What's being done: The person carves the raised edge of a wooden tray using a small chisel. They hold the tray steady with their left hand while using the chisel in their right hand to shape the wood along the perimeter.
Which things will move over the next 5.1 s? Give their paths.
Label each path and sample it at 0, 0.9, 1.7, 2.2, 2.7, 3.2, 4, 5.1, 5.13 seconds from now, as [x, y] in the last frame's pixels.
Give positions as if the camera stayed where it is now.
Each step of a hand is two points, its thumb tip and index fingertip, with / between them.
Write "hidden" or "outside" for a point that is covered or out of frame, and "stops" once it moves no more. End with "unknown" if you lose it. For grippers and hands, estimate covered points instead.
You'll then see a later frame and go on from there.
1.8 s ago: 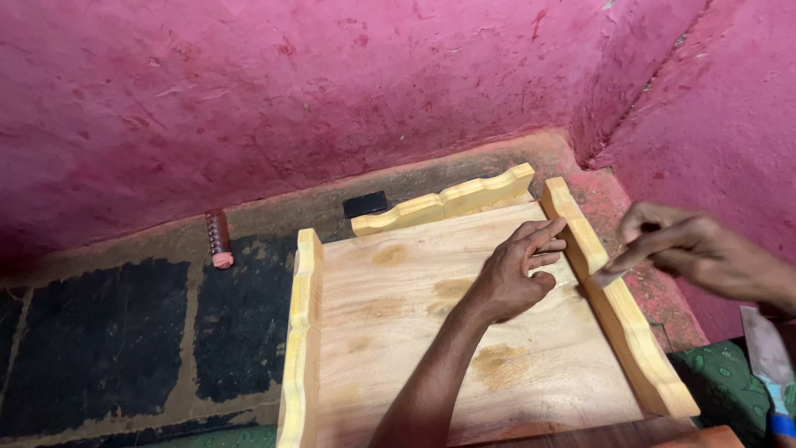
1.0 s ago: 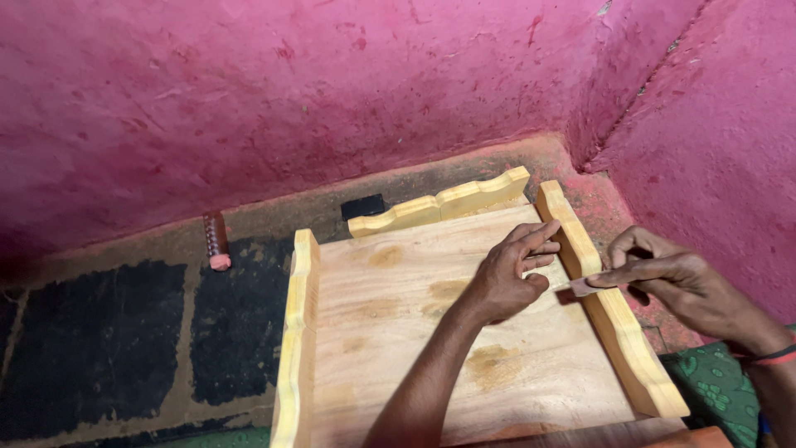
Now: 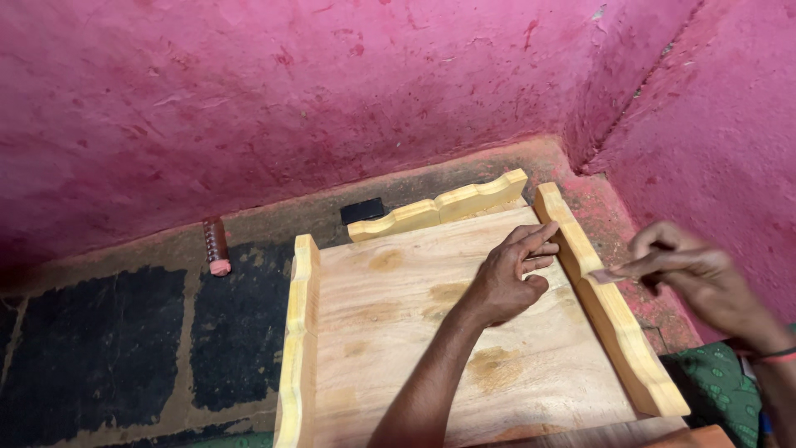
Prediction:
small folded brown sandpaper: [604, 276] [582, 286] [690, 250] [613, 262] [578, 286] [573, 295] [591, 277] [580, 289] [579, 289]
left hand: [536, 280]/[555, 221] [541, 280]/[558, 218] [554, 302]/[600, 268] [557, 291]/[570, 263] [544, 290]/[566, 253] [538, 285]/[570, 252] stops
right hand: [646, 268]/[620, 273] [646, 287]/[611, 289] [713, 258]/[683, 251] [643, 268]/[623, 256] [634, 285]/[605, 276] [624, 292]/[592, 287] [626, 277]/[592, 279] [637, 278]/[586, 279] [634, 279]/[589, 279]

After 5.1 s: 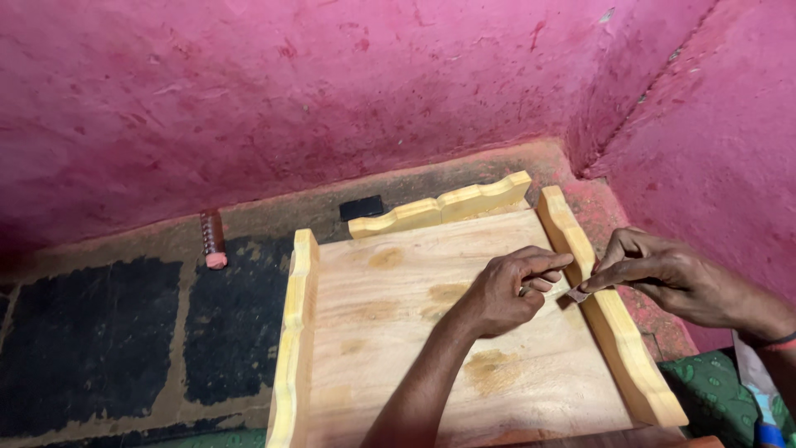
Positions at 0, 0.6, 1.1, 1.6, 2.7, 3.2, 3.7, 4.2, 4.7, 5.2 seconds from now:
small folded brown sandpaper: [578, 294] [573, 296] [607, 274] [570, 306] [600, 271] [596, 275] [626, 260] [609, 256] [624, 228] [658, 296]
wooden tray with scalloped edges: [458, 322] [458, 322] [458, 322] [458, 322] [458, 322] [458, 322] [458, 322] [453, 308] [438, 319] [452, 313]
left hand: [532, 290]/[572, 253] [528, 292]/[572, 255] [527, 293]/[569, 254] [527, 295]/[570, 257] [581, 271]/[576, 269] [588, 286]/[582, 278] [584, 290]/[576, 270] [509, 197]/[472, 180] [501, 208]/[453, 173] [546, 244]/[485, 169]
right hand: [633, 285]/[589, 284] [639, 282]/[590, 280] [624, 271]/[592, 269] [633, 291]/[591, 295] [608, 262]/[597, 257] [601, 270]/[609, 271] [604, 267]/[601, 265] [630, 252]/[613, 246] [666, 246]/[670, 243] [630, 307]/[642, 269]

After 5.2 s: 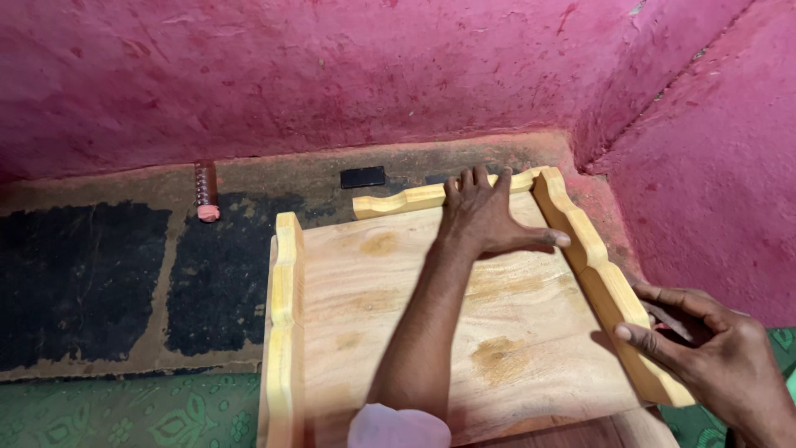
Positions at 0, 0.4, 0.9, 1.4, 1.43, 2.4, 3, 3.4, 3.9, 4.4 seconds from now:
small folded brown sandpaper: [667, 321] [673, 244] [582, 276] [610, 252] [607, 262] [586, 282] [618, 250] [585, 292] [598, 259] [597, 276]
left hand: [563, 253]/[506, 165] [571, 261]/[507, 167] [573, 262]/[510, 166] [573, 264]/[508, 172] [573, 263]/[508, 172] [574, 266]/[509, 175] [573, 268]/[511, 176] [577, 260]/[512, 171] stops
right hand: [637, 328]/[653, 291] [665, 252]/[681, 228] [594, 266]/[623, 274] [627, 228]/[649, 236] [614, 246]/[632, 249] [597, 268]/[639, 270] [627, 230]/[659, 244] [584, 274]/[630, 273] [598, 263]/[629, 268] [602, 279]/[615, 271]

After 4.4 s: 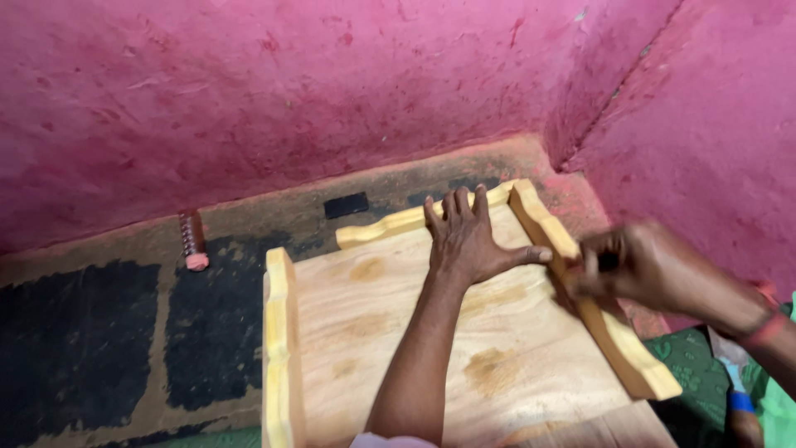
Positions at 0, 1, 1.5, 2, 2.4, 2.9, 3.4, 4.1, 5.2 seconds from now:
small folded brown sandpaper: [570, 276] [575, 282] [578, 282] [561, 263] [575, 282] [574, 279] [562, 267] [560, 263] [559, 275]
right hand: [574, 279]/[586, 269] [577, 284]/[600, 287] [574, 284]/[597, 290] [566, 279]/[593, 277] [574, 292]/[589, 283] [570, 289]/[578, 289] [570, 281]/[590, 281] [559, 276]/[586, 277] [571, 278]/[599, 280]

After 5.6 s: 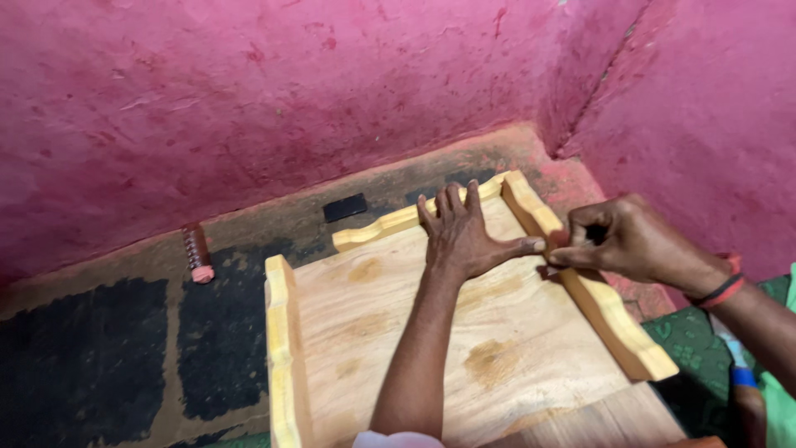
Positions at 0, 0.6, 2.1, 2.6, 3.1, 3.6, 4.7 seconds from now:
small folded brown sandpaper: [555, 261] [590, 287] [592, 306] [584, 275] [581, 256] [616, 281] [632, 205]
wooden tray with scalloped edges: [442, 324] [448, 321] [446, 322] [455, 326] [455, 327] [459, 327] [486, 315]
left hand: [546, 257]/[471, 181] [546, 253]/[470, 179] [546, 253]/[471, 181] [554, 255]/[475, 180] [560, 256]/[480, 181] [565, 248]/[482, 172] [592, 349]/[654, 298]
right hand: [568, 265]/[603, 264] [572, 289]/[590, 295] [599, 284]/[636, 297] [595, 264]/[621, 277] [607, 266]/[634, 280] [624, 268]/[642, 283] [652, 222]/[642, 220]

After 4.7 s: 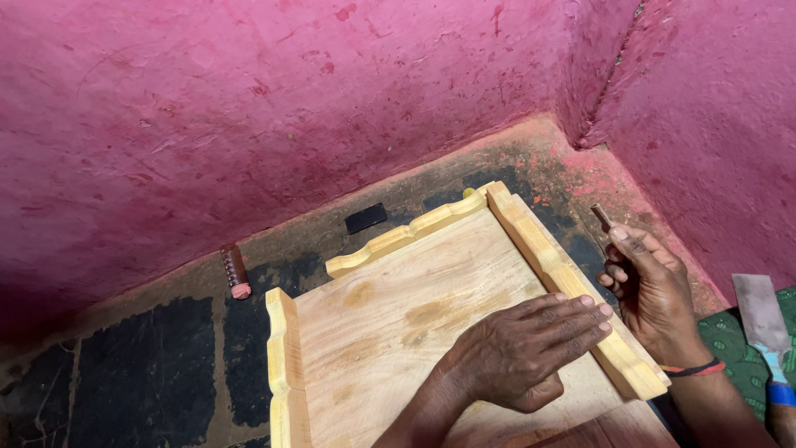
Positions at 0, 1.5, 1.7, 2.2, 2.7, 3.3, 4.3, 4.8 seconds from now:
small folded brown sandpaper: [602, 218] [543, 261] [540, 242] [520, 236] [502, 226] [532, 253] [541, 229] [532, 220]
left hand: [549, 374]/[604, 324] [540, 293]/[508, 212] [539, 293]/[506, 211] [540, 294]/[490, 210] [537, 303]/[483, 222] [532, 299]/[481, 217] [548, 293]/[488, 218] [548, 294]/[489, 218]
right hand: [623, 235]/[614, 233] [549, 251]/[550, 248] [541, 238]/[545, 239] [527, 226]/[533, 233] [522, 227]/[529, 235] [543, 244]/[556, 254] [549, 237]/[554, 241] [550, 233]/[551, 239]

